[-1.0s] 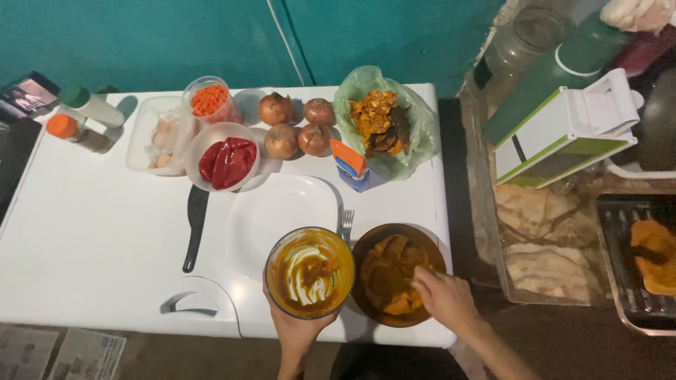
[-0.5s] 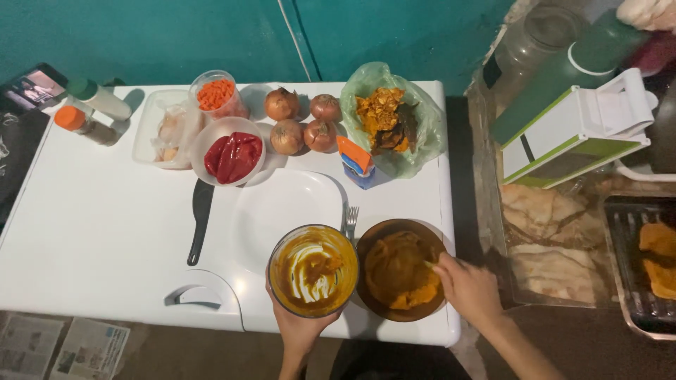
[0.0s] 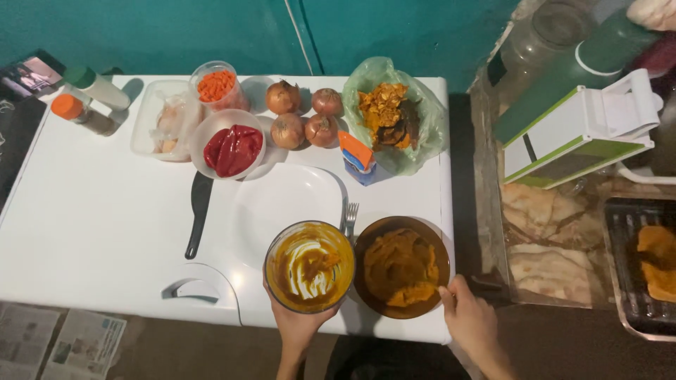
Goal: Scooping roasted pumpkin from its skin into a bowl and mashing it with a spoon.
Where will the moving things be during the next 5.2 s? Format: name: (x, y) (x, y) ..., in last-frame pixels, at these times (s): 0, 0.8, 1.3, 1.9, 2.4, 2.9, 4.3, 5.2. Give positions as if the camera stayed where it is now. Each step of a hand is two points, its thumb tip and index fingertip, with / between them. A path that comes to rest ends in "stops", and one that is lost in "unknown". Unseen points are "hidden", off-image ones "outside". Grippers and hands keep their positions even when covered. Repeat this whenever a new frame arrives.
metal spoon: (431, 290) (431, 291) (424, 291) (422, 287) (420, 283) (416, 284) (403, 284) (430, 274)
left hand: (341, 300)/(275, 261) (347, 296)/(285, 256) (348, 297)/(288, 256) (347, 293)/(293, 252) (349, 290)/(305, 252) (350, 291)/(306, 250) (347, 295)/(301, 253) (342, 292)/(304, 256)
right hand: (441, 289)/(453, 290) (442, 293)/(452, 295) (442, 302)/(440, 298) (444, 304)/(440, 294) (433, 295)/(435, 289) (429, 292)/(427, 283) (412, 296)/(413, 290) (441, 287)/(447, 289)

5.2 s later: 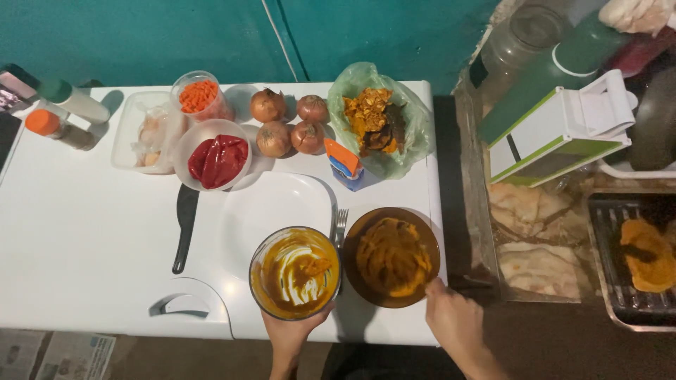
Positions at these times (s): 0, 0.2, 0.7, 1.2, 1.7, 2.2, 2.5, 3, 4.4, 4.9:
clear glass bowl with pumpkin residue: (295, 272) (297, 271) (294, 268) (292, 271) (290, 275) (292, 270) (291, 273) (291, 276) (272, 274) (275, 271)
metal spoon: (418, 279) (415, 274) (417, 272) (397, 278) (398, 268) (397, 288) (394, 296) (387, 292) (406, 276) (403, 288)
left hand: (331, 302)/(291, 268) (334, 300)/(294, 264) (331, 301)/(295, 266) (326, 301)/(289, 268) (326, 305)/(291, 271) (327, 305)/(292, 272) (329, 306)/(289, 269) (327, 309)/(291, 273) (306, 309)/(266, 268) (306, 308)/(274, 267)
right hand: (430, 291)/(436, 292) (422, 280)/(428, 277) (427, 287)/(429, 282) (404, 286)/(405, 284) (409, 277)/(407, 271) (411, 297)/(406, 286) (410, 310)/(402, 300) (397, 306)/(392, 296) (410, 280)/(421, 282) (412, 297)/(418, 298)

